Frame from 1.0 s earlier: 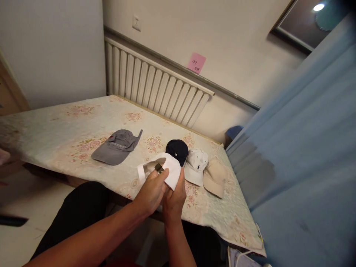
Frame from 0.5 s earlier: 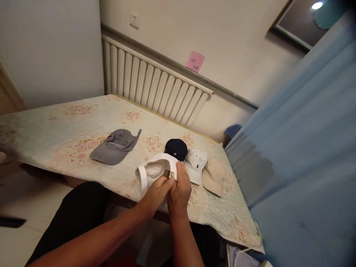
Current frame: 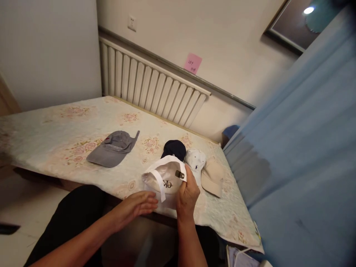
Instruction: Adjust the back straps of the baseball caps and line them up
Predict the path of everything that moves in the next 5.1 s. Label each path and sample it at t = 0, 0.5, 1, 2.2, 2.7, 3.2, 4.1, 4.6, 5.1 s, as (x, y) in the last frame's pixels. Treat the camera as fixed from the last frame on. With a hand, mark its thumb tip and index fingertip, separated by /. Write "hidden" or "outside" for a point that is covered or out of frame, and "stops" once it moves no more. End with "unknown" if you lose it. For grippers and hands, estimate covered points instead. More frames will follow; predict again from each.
white baseball cap with black CK logo: (164, 177) (168, 177) (165, 172) (157, 181) (161, 187) (163, 187) (159, 181) (155, 176) (161, 177)
left hand: (149, 191)/(157, 195) (156, 167)/(166, 165) (165, 165)/(173, 162) (173, 190)/(176, 179) (154, 174)/(163, 171) (158, 180)/(164, 172) (152, 172)/(159, 168) (145, 168)/(150, 160) (155, 174)/(162, 168)
right hand: (187, 179)/(186, 165) (188, 183)/(187, 168) (182, 181)/(183, 168) (179, 181)/(170, 178) (174, 186)/(173, 188) (178, 185)/(172, 179) (172, 190)/(170, 181) (179, 191)/(176, 188) (157, 193)/(156, 183)

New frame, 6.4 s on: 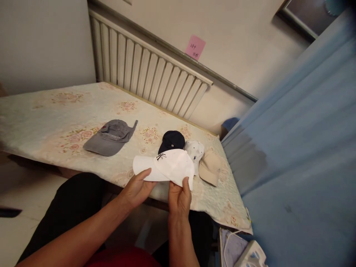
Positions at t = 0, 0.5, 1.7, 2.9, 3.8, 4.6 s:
white baseball cap with black CK logo: (168, 166) (166, 173) (158, 173) (154, 159) (162, 163) (163, 174)
left hand: (154, 170)/(154, 157) (141, 161)/(153, 160) (152, 169)/(152, 161) (154, 161)/(155, 153) (163, 163)/(166, 154) (167, 170)/(172, 169)
right hand: (185, 174)/(188, 165) (184, 177)/(184, 169) (174, 185)/(171, 181) (159, 194)/(163, 179) (164, 186)/(175, 172) (174, 180)/(176, 167)

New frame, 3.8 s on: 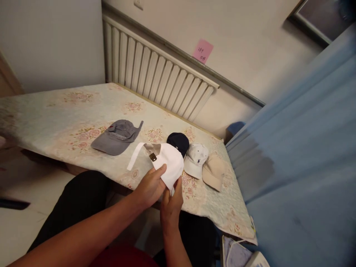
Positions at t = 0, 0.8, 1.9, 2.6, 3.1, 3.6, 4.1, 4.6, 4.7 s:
white baseball cap with black CK logo: (167, 165) (168, 176) (163, 191) (166, 190) (166, 188) (167, 188) (169, 186) stops
left hand: (168, 165)/(172, 156) (173, 172)/(177, 172) (140, 180)/(144, 168) (153, 164)/(156, 166) (150, 180)/(148, 176) (152, 179)/(153, 178) (155, 183)/(155, 183) (153, 181)/(154, 182) (154, 179)/(154, 180)
right hand: (169, 188)/(180, 174) (179, 183)/(181, 170) (183, 185)/(183, 170) (184, 182)/(183, 169) (186, 179)/(185, 169) (187, 191)/(193, 180) (155, 199)/(156, 186) (151, 200)/(157, 187) (151, 202)/(158, 188)

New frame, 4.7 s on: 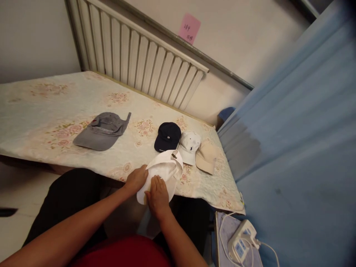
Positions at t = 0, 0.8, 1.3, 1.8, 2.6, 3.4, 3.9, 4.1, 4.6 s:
white baseball cap with black CK logo: (162, 174) (164, 175) (158, 171) (152, 169) (150, 171) (149, 158) (153, 157) (154, 161) (150, 158)
left hand: (147, 170)/(147, 171) (146, 178)/(145, 180) (144, 165)/(140, 168) (142, 157)/(139, 158) (134, 182)/(132, 180) (131, 154)/(125, 157) (148, 170)/(145, 171) (143, 170)/(140, 171) (138, 165)/(135, 167)
right hand: (146, 192)/(152, 178) (148, 189)/(154, 176) (144, 185)/(152, 172) (147, 187)/(151, 175) (145, 190)/(151, 175) (144, 187)/(148, 173) (143, 189)/(149, 173) (145, 189)/(150, 174) (146, 193)/(151, 177)

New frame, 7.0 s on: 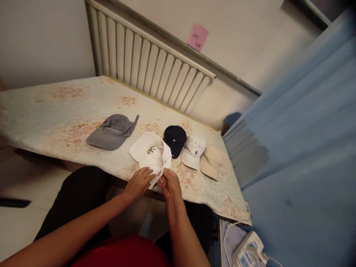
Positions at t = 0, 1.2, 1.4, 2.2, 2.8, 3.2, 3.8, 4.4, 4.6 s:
white baseball cap with black CK logo: (151, 156) (156, 172) (153, 175) (151, 174) (152, 174) (151, 172) (145, 172) stops
left hand: (148, 182)/(156, 176) (158, 166)/(155, 169) (158, 168)/(155, 170) (154, 176)/(154, 172) (150, 174)/(151, 168) (147, 170)/(148, 165) (139, 165)/(139, 160) stops
right hand: (164, 169)/(164, 173) (171, 162)/(166, 162) (157, 169)/(159, 171) (157, 170)/(157, 175) (164, 163)/(158, 169) (163, 165)/(163, 164) (153, 164)/(153, 160) stops

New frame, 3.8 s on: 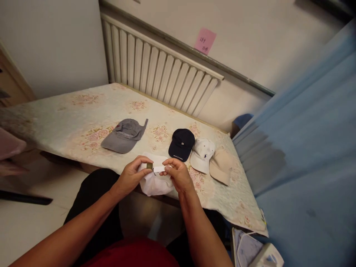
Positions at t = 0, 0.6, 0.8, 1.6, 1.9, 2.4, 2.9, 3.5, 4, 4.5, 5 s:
left hand: (151, 169)/(151, 164) (152, 170)/(152, 165) (152, 170)/(152, 165) (153, 171)/(153, 166) (155, 173)/(153, 167) (156, 174)/(155, 170) (157, 175)/(155, 170) (155, 177)/(156, 169) (150, 171)/(154, 170) (160, 171)/(156, 176) (151, 175)/(145, 177)
right hand: (164, 168)/(164, 164) (164, 168)/(164, 164) (164, 168)/(164, 165) (162, 170)/(163, 167) (162, 171)/(162, 168) (161, 173)/(160, 170) (158, 173)/(159, 170) (155, 178)/(154, 170) (161, 177)/(160, 171) (162, 177)/(158, 173) (162, 182)/(160, 175)

